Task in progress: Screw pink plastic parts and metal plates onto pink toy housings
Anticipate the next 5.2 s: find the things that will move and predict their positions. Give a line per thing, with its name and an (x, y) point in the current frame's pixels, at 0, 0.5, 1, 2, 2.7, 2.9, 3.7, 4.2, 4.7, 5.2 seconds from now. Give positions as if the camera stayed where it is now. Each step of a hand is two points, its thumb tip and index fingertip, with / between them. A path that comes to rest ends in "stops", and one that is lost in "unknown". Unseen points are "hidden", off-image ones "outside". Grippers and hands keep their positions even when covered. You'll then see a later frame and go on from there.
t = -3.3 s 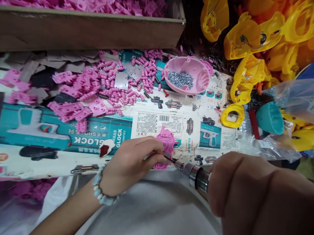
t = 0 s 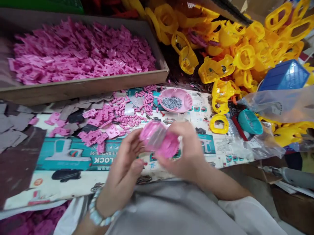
pink toy housing with gray plate: (159, 139) (137, 159) (131, 156) (147, 160) (138, 166) (134, 170) (128, 166) (144, 159) (142, 165) (146, 167)
small pink plastic clip: hidden hidden hidden hidden hidden hidden (154, 143) (154, 145) (142, 151) (146, 164)
left hand: (138, 157)/(145, 134) (136, 151)/(137, 145) (128, 157)/(123, 149) (145, 158)/(151, 152) (145, 163)/(146, 160) (140, 164)/(141, 164) (124, 156)/(128, 155) (137, 150)/(140, 140) (140, 155)/(144, 147) (139, 167)/(145, 161)
right hand: (160, 150)/(168, 130) (150, 122)/(146, 123) (147, 114)/(144, 114) (153, 155)/(151, 154) (148, 163)/(149, 164) (131, 145)/(133, 138) (155, 143)/(158, 140) (157, 148)/(154, 149) (147, 160)/(144, 160) (151, 165)/(147, 161)

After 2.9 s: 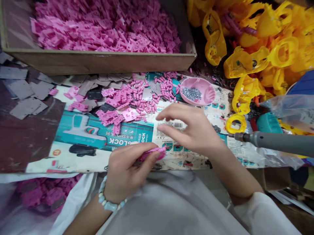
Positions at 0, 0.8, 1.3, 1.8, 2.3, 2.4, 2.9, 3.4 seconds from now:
pink toy housing with gray plate: (153, 155) (147, 150) (161, 146) (161, 151) (168, 154) (168, 157) (184, 151) (191, 147)
small pink plastic clip: hidden (170, 132) (174, 133) (162, 137) (168, 151) (169, 154) (186, 141) (193, 136)
left hand: (160, 150)/(160, 150) (143, 140)/(146, 140) (155, 136)/(157, 127) (159, 142)/(163, 134) (159, 153)/(167, 148) (161, 155)/(169, 150) (178, 122)/(184, 110) (197, 92)/(193, 92)
right hand: (155, 129)/(155, 122) (172, 133)/(175, 129) (176, 138)/(175, 137) (167, 148)/(164, 147) (173, 153)/(170, 148) (174, 155)/(171, 151) (187, 143)/(188, 141) (196, 138)/(195, 134)

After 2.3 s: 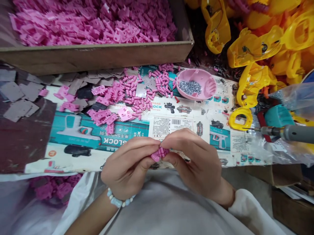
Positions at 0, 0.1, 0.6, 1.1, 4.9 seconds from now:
pink toy housing with gray plate: (159, 155) (160, 159) (189, 154) (208, 148) (178, 137)
small pink plastic clip: (160, 153) (161, 157) (192, 143) (212, 136) (180, 127)
left hand: (151, 154)/(159, 149) (152, 157)/(160, 152) (168, 121)/(176, 107) (195, 85)/(191, 86) (180, 155)/(185, 149)
right hand: (165, 155)/(161, 149) (166, 156)/(162, 152) (183, 142)/(184, 140) (193, 136)/(192, 132) unknown

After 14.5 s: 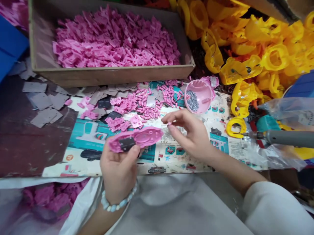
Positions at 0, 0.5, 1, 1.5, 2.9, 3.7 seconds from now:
pink toy housing with black plate: (135, 139) (171, 150) (173, 151) (171, 150) (161, 148) (164, 149)
small pink hinge roller: (169, 124) (175, 137) (177, 141) (171, 146) (161, 134) hidden
small pink plastic clip: hidden hidden hidden hidden (172, 130) (165, 144)
left hand: (141, 144)/(131, 138) (171, 149)/(174, 143) (173, 144)/(182, 140) (172, 148)/(173, 150) (161, 138)/(165, 135) (165, 148)/(173, 140)
right hand: (166, 129)/(164, 126) (179, 138)/(178, 137) (183, 144)/(179, 142) (173, 148)/(169, 146) (176, 134)/(173, 128) (172, 152)/(170, 148)

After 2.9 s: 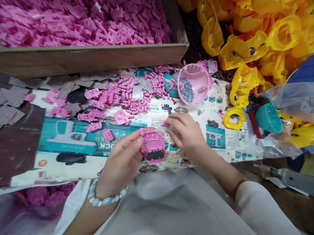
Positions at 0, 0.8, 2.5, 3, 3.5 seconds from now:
gray electric screwdriver: (297, 181) (297, 181) hidden (245, 201) (253, 150)
pink toy housing with black plate: (153, 145) (156, 145) (170, 146) (170, 146) (169, 144)
small pink plastic clip: (165, 123) (156, 141) (168, 133) stops
left hand: (148, 136)/(154, 132) (153, 147)/(163, 137) (190, 116)/(185, 119) (170, 160)/(170, 161) (173, 162)/(173, 161)
right hand: (168, 129)/(166, 123) (161, 152)/(158, 148) unknown

